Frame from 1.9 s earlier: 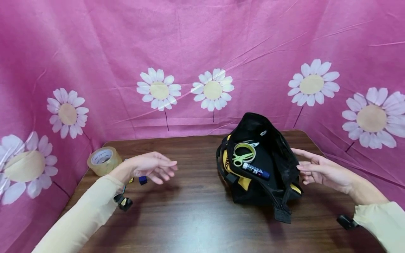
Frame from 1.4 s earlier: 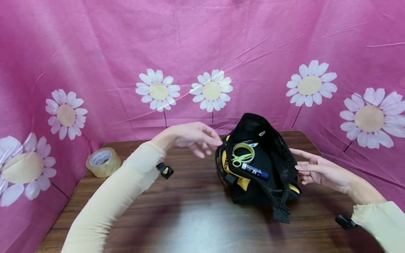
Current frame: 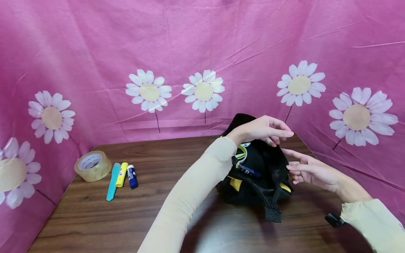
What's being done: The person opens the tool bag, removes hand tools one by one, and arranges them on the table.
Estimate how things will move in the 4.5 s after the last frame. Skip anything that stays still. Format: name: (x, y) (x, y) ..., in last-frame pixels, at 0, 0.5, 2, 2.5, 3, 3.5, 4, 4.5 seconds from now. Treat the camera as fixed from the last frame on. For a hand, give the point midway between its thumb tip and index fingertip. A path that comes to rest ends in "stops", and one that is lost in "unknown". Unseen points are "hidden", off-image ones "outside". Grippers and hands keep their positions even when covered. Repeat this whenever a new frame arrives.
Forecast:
blue glue stick with white base: (249, 171) (249, 171) (254, 172) (257, 176) (256, 174) (255, 172) (256, 163) (258, 149)
left hand: (297, 137) (273, 159) (267, 168) (263, 171) (254, 184) (261, 176) (265, 165) (269, 150)

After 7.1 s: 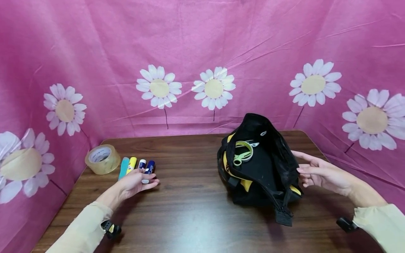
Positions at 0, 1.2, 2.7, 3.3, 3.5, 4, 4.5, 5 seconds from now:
left hand: (154, 176) (156, 179) (159, 181) (182, 160) (200, 149) (253, 133) (286, 123) (278, 138)

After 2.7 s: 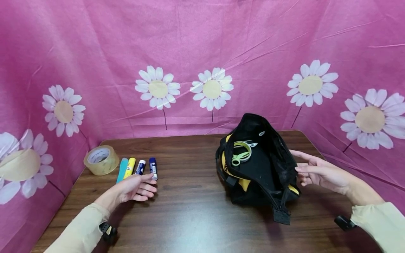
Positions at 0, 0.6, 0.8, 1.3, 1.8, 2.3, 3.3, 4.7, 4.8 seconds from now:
light green scissors: (240, 157) (240, 157) (240, 157) (240, 157) (240, 157) (240, 157) (240, 157) (254, 165) (253, 166)
white tape roll with yellow core: (241, 151) (241, 151) (241, 151) (241, 151) (241, 151) (241, 151) (241, 151) (254, 158) (256, 158)
left hand: (157, 181) (180, 160) (198, 149) (251, 132) (283, 123) (276, 138) (260, 146) (262, 164) (263, 164)

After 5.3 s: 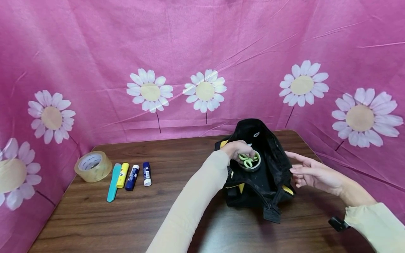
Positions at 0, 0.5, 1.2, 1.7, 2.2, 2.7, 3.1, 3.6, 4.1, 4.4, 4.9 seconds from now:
light green scissors: (247, 160) (249, 156) (253, 129) (209, 130) (170, 160) (156, 181) (149, 185) (153, 182) (151, 182) (153, 180) (154, 180)
left hand: (259, 159) (258, 153) (263, 122) (223, 117) (176, 153) (164, 182) (156, 190) (157, 194) (156, 196) (158, 196) (170, 189)

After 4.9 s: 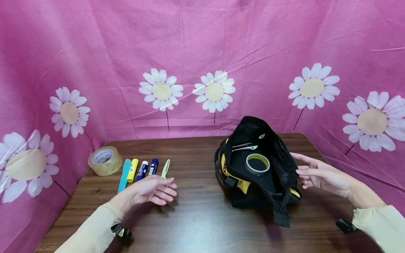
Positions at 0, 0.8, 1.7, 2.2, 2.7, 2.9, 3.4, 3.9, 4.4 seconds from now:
left hand: (178, 186) (245, 151) (300, 111) (285, 126) (273, 145) (268, 149) (266, 153) (262, 159) (256, 161)

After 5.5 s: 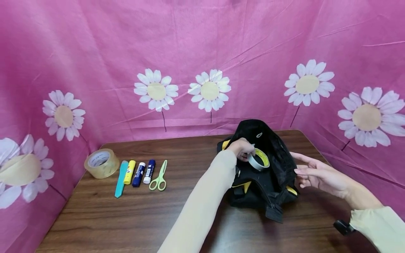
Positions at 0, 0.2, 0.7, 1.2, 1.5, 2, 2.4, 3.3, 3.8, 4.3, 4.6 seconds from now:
white tape roll with yellow core: (258, 159) (259, 157) (260, 143) (247, 127) (229, 128) (197, 142) (187, 156) (179, 168) (175, 168) stops
left hand: (260, 155) (262, 149) (263, 135) (247, 120) (227, 122) (194, 141) (184, 156) (175, 168) (170, 168) stops

